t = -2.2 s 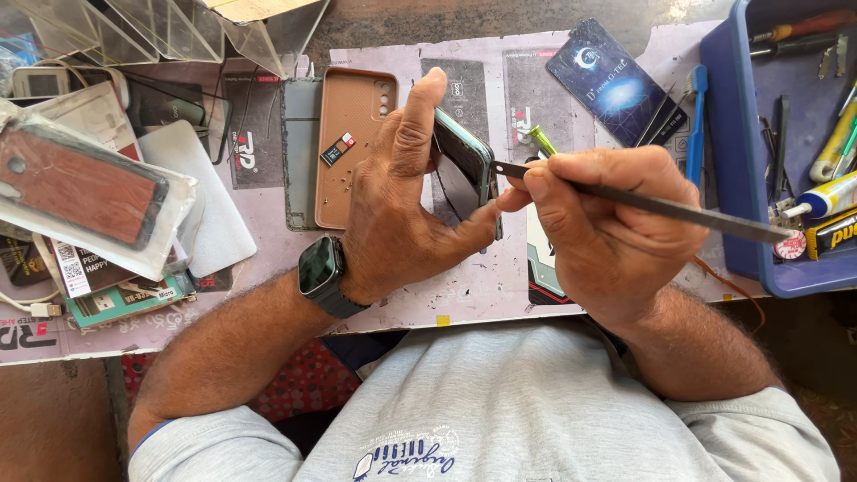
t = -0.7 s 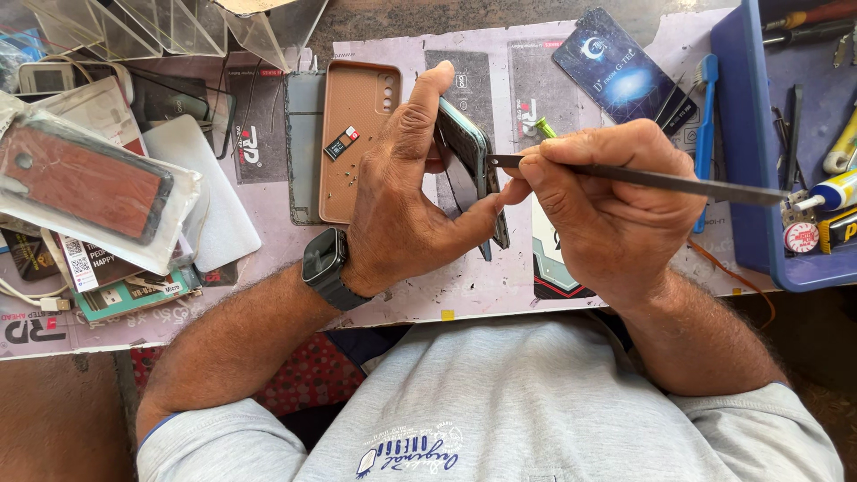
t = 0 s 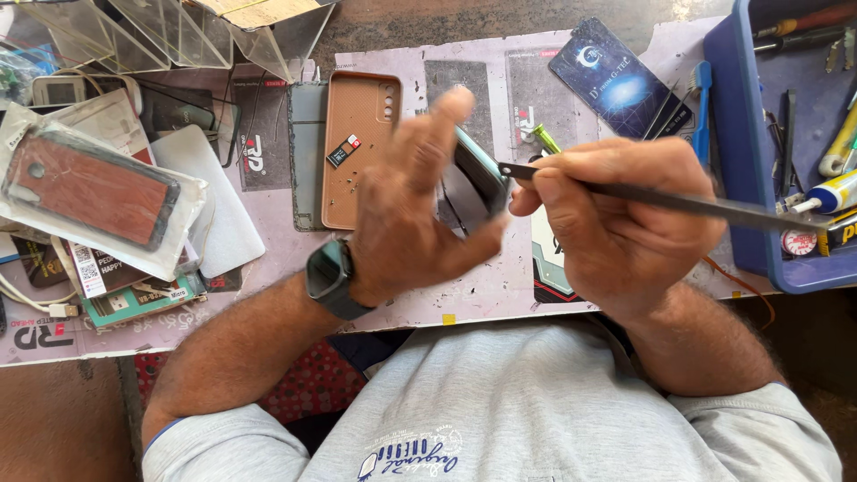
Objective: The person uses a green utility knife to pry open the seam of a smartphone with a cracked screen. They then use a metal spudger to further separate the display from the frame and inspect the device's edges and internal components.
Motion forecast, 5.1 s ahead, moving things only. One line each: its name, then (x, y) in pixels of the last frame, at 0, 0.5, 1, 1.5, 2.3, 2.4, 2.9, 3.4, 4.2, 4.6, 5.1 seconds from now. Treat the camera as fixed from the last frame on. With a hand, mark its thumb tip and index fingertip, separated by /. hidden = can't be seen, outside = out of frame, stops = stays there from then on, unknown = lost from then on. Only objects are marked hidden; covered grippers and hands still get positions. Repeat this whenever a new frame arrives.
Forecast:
smartphone with cracked screen: (475, 174) (475, 175) (479, 176) (479, 173) (474, 170) (474, 169) (477, 174) (476, 172) (460, 162) (456, 164) (466, 169)
flat metal spudger blade: (659, 199) (679, 208) (680, 215) (660, 221) (639, 210) (639, 200) (629, 218) (641, 200) (558, 199) (505, 181) (505, 181)
left hand: (504, 211)/(450, 94) (497, 212)/(454, 95) (501, 214)/(458, 98) (502, 208)/(457, 90) (500, 206)/(448, 84) (502, 205)/(448, 87) (508, 204)/(450, 91) (508, 204)/(451, 88) (476, 170)/(426, 70) (471, 171)/(420, 73) (472, 172)/(432, 75)
right hand: (550, 168)/(576, 152) (559, 185)/(584, 168) (560, 191)/(583, 172) (558, 193)/(585, 178) (546, 188)/(565, 169) (544, 183)/(566, 165) (537, 194)/(558, 177) (542, 184)/(566, 169) (534, 241)/(542, 183) (499, 227)/(493, 149) (482, 225)/(462, 117)

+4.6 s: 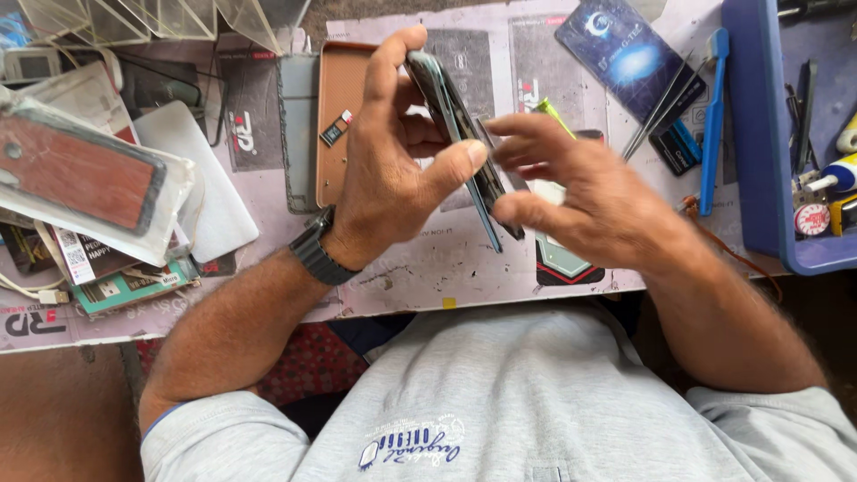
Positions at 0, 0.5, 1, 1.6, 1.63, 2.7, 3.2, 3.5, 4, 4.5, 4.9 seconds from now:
smartphone with cracked screen: (458, 141) (469, 146) (499, 146) (504, 151) (502, 151) (461, 122) (459, 124) (458, 126) (466, 127) (491, 135) (483, 134)
left hand: (474, 149)/(417, 40) (475, 150)/(432, 42) (499, 262)/(466, 60) (492, 241)/(479, 71) (493, 241)/(480, 70) (495, 200)/(459, 54) (474, 185)/(467, 70) (465, 178)/(460, 78) (467, 190)/(451, 64) (474, 190)/(470, 77) (479, 182)/(477, 89)
right hand: (503, 208)/(499, 124) (485, 207)/(465, 89) (512, 144)/(482, 70) (510, 145)/(473, 75) (510, 144)/(473, 74) (464, 194)/(481, 97) (470, 181)/(471, 91) (478, 185)/(480, 95) (486, 179)/(497, 103) (506, 134)/(519, 103) (502, 140)/(513, 108)

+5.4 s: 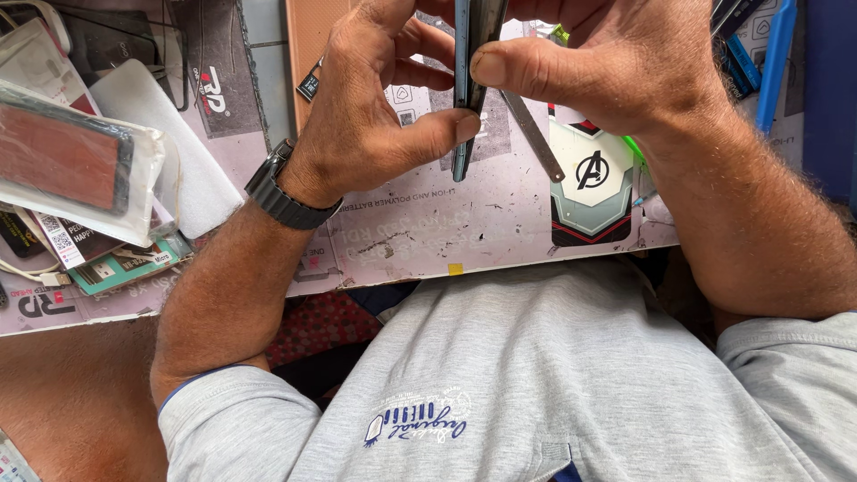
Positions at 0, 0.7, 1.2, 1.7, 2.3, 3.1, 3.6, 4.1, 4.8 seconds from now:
smartphone with cracked screen: (471, 64) (482, 60) (484, 28) (489, 26) outside outside (427, 94) (409, 53) (423, 82)
left hand: (461, 123)/outside (475, 135)/(460, 0) (474, 147)/outside (482, 151)/outside (473, 148)/outside (458, 113)/outside (380, 13)/outside (414, 61)/outside (428, 101)/outside
right hand: (496, 78)/(513, 27) (499, 62)/(508, 1) (501, 46)/outside (503, 49)/outside (535, 21)/outside (477, 55)/outside (453, 183)/(430, 187) (466, 149)/(440, 19) (463, 176)/(436, 5)

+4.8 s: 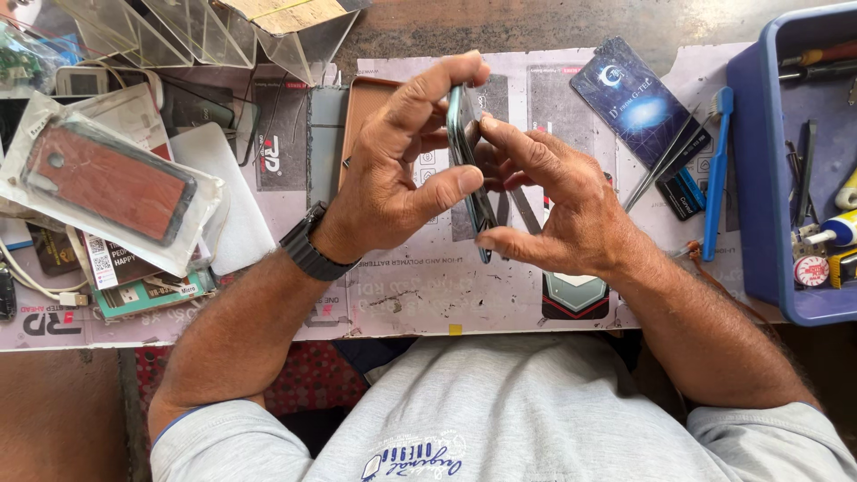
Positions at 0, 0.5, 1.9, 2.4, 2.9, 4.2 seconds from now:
smartphone with cracked screen: (470, 167) (483, 174) (486, 151) (488, 148) (491, 146) (500, 155)
left hand: (474, 180)/(465, 78) (459, 185)/(472, 90) (427, 142)/(450, 77) (417, 143)/(452, 87) (425, 135)/(455, 94) (419, 165)/(457, 65)
right hand: (484, 240)/(487, 121) (502, 232)/(491, 136) (492, 219)/(487, 120) (491, 215)/(488, 123) (497, 204)/(489, 123) (515, 192)/(486, 147)

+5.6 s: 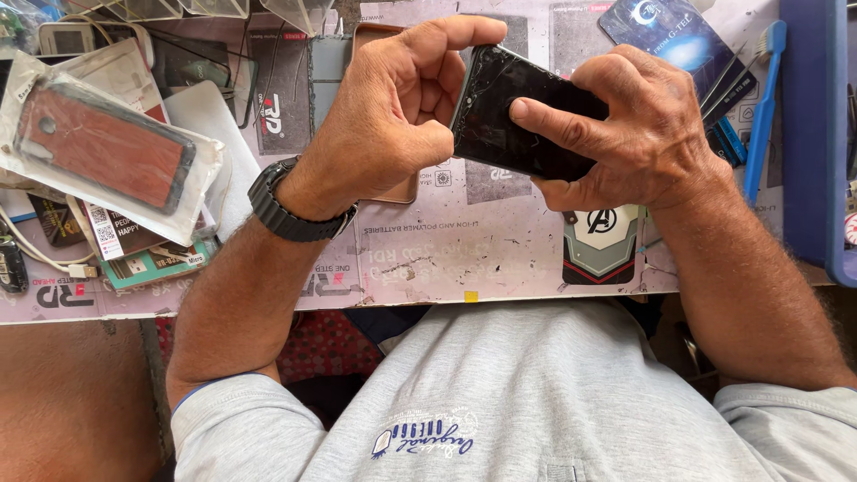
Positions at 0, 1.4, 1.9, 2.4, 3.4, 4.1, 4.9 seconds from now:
smartphone with cracked screen: (529, 118) (523, 134) (516, 142) (516, 148) (519, 148) (540, 118) (534, 114)
left hand: (450, 129)/(494, 42) (441, 132)/(491, 75) (439, 125)/(483, 91) (441, 124)/(478, 100) (460, 109)/(471, 101) (497, 150)/(511, 15) (449, 173)/(486, 29)
right hand: (543, 152)/(508, 114) (547, 163)/(507, 139) (537, 164)/(499, 146) (538, 176)/(496, 153) (532, 167)/(557, 98) (544, 193)/(539, 90) (528, 162)/(613, 54)

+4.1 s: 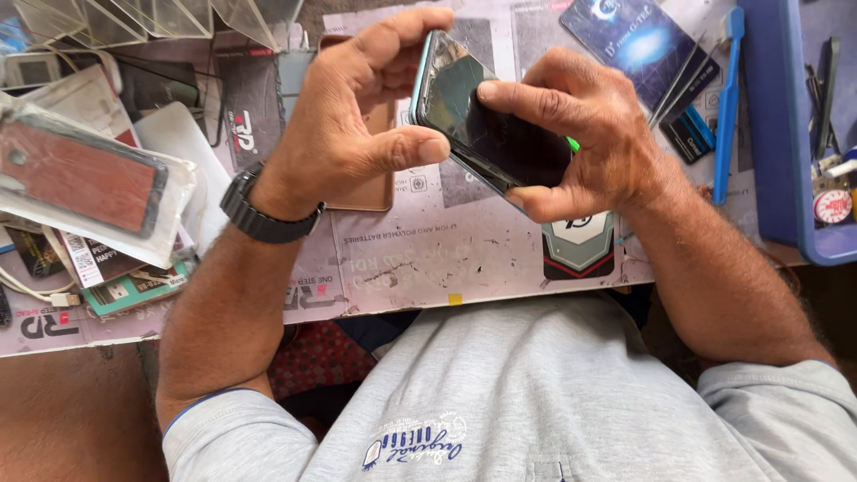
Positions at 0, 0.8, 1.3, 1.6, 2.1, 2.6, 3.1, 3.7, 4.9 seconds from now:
smartphone with cracked screen: (490, 118) (485, 114) (483, 115) (482, 117) (478, 124) (469, 134) (469, 137) (471, 137) (481, 129)
left hand: (443, 155)/(449, 19) (407, 179)/(425, 35) (407, 172)/(423, 40) (404, 174)/(423, 40) (420, 147)/(427, 30) (418, 123)/(428, 43) (418, 112)/(424, 51) (425, 111)/(428, 56) (398, 150)/(434, 68)
right hand: (507, 191)/(487, 90) (491, 161)/(551, 51) (492, 163)/(538, 53) (496, 166)/(541, 57) (508, 181)/(496, 77) (506, 177)/(478, 94) (506, 171)/(480, 103) (511, 171)/(477, 99) (509, 151)/(494, 97)

